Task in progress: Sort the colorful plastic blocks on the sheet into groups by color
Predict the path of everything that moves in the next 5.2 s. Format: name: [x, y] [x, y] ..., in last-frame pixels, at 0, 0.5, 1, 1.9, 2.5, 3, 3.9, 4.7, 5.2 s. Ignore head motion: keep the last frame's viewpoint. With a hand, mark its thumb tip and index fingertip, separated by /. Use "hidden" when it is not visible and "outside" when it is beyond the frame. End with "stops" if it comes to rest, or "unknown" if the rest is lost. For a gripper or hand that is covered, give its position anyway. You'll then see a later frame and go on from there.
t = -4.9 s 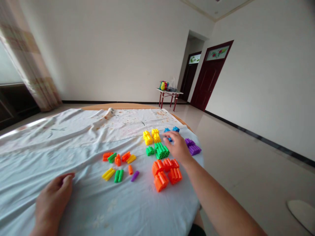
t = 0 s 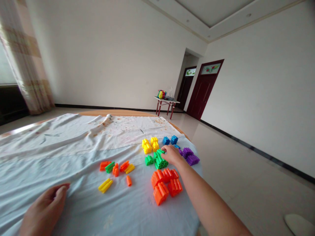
orange ridged block: [116, 170] [116, 170] [116, 170] [116, 170] [113, 197] [113, 201] [165, 172] [164, 181] [162, 184]
right hand: [164, 154]/[162, 151] [161, 153]/[160, 152] [161, 152]/[160, 154] [112, 175]/[112, 170] [118, 195]/[108, 190] [110, 210]/[108, 198] [166, 179]/[165, 165] [166, 194]/[161, 178] [167, 190]/[162, 184]

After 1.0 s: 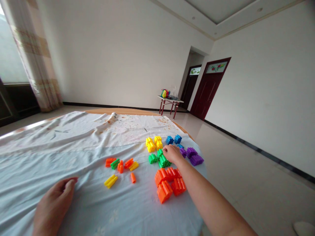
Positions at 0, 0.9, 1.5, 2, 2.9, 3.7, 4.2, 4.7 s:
orange ridged block: [121, 167] [121, 166] [118, 192] [118, 196] [169, 170] [168, 180] [166, 182] [164, 187]
right hand: [165, 150]/[164, 152] [118, 171]/[117, 166] [123, 190]/[113, 185] [115, 205]/[114, 193] [170, 178]/[169, 164] [170, 192]/[165, 177] [171, 189]/[166, 182] [125, 200]/[121, 190]

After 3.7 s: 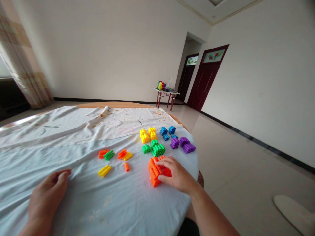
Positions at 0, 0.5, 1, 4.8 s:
orange ridged block: [158, 167] [156, 170] [153, 174] hidden
yellow double-tube block: [105, 171] [105, 171] [105, 171] [137, 133]
right hand: [159, 178]/[155, 165] [161, 175]/[156, 170] [115, 187]/[110, 179] [129, 133]/[127, 131]

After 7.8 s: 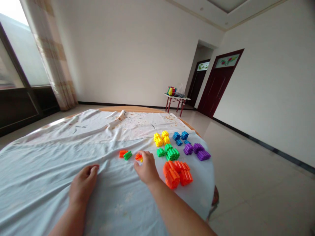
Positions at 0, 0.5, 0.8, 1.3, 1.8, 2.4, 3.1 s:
orange ridged block: [138, 157] [133, 160] [127, 181] [133, 181] [172, 160] [174, 163] [171, 164]
right hand: [136, 163]/[137, 153] [133, 165]/[133, 152] [128, 187]/[124, 175] [131, 193]/[129, 175] [176, 164]/[168, 158] [179, 168]/[168, 162] [137, 165]/[136, 156]

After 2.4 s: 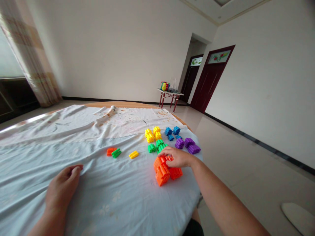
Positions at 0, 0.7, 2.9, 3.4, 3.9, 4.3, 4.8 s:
narrow yellow block: [134, 154] hidden [158, 132] [158, 133] hidden hidden hidden
green ridged block: [116, 153] [116, 153] [116, 153] [116, 153] [116, 153] [114, 158] [112, 165]
orange ridged block: [111, 151] [111, 151] [111, 151] [111, 151] [111, 151] [111, 151] [106, 170]
right hand: [169, 164]/[159, 158] [127, 164]/[125, 154] [161, 135]/[156, 132] [162, 134]/[157, 132] [145, 130]/[138, 128] [104, 158]/[113, 149] [109, 173]/[103, 169]

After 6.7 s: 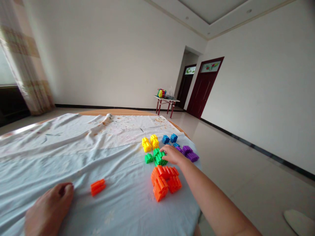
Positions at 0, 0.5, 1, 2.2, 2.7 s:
orange ridged block: [98, 187] [98, 187] [101, 187] [150, 177] [161, 167]
right hand: [165, 158]/[159, 153] [159, 154]/[153, 151] [88, 199]/[99, 184] [154, 187]/[145, 171] [165, 173]/[157, 162]

